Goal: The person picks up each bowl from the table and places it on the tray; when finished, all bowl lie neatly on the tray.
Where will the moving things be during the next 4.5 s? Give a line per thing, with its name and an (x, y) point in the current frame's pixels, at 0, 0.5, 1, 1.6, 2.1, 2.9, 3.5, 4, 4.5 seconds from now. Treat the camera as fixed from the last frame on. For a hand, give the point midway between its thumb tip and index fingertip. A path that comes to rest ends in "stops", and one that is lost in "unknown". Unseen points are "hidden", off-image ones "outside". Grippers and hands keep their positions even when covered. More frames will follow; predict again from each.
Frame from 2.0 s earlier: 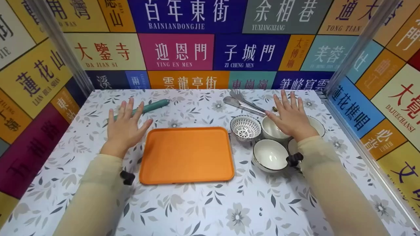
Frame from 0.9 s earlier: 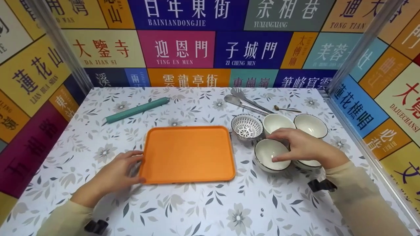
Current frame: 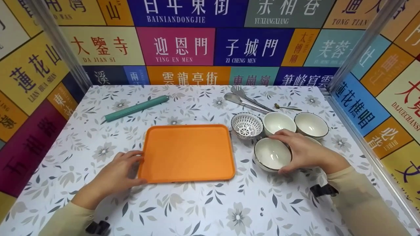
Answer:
cream bowl with dark rim: (272, 155) (255, 152) (203, 140) (162, 128) (154, 129) stops
right hand: (277, 151) (259, 149) (210, 137) (170, 124) (161, 125) (220, 126) (251, 122) stops

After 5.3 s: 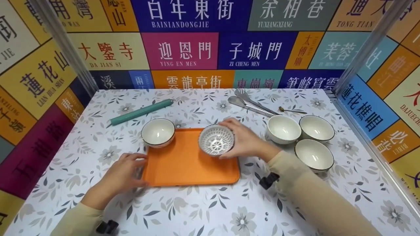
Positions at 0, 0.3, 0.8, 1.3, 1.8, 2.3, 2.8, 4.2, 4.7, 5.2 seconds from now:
black-and-white patterned bowl: (217, 140) (186, 154) (162, 163) stops
plain white bowl: (284, 129) (284, 129) (284, 129) (284, 129) (284, 129) (282, 128) (284, 129) (249, 130) (209, 137) (193, 141)
right hand: (223, 137) (195, 150) (170, 160) (184, 157) (241, 133) (279, 124) (288, 126) (255, 127) (216, 132) (200, 137)

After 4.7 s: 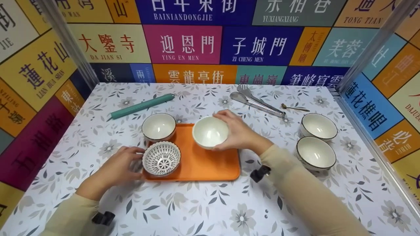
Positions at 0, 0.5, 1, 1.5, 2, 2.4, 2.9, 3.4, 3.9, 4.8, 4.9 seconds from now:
plain white bowl: (211, 132) (194, 136) stops
cream bowl with dark rim: (316, 154) (316, 154) (316, 154) (316, 154) (316, 154) (316, 154) (316, 153) (315, 154) (300, 153) (231, 155) (226, 157)
right hand: (218, 128) (201, 132) (216, 132) (262, 133) (292, 137) (308, 143) (319, 149) (319, 151) (303, 149) (237, 151) (232, 153)

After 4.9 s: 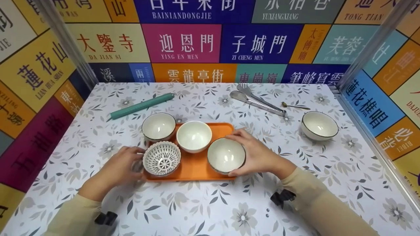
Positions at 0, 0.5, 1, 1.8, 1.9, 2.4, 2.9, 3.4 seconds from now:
cream bowl with dark rim: (320, 126) (320, 126) (320, 126) (320, 126) (320, 126) (320, 125) (310, 127) (264, 126)
right hand: (232, 152) (227, 156) (262, 145) (322, 123) (325, 122) (326, 123) (315, 123) (274, 124)

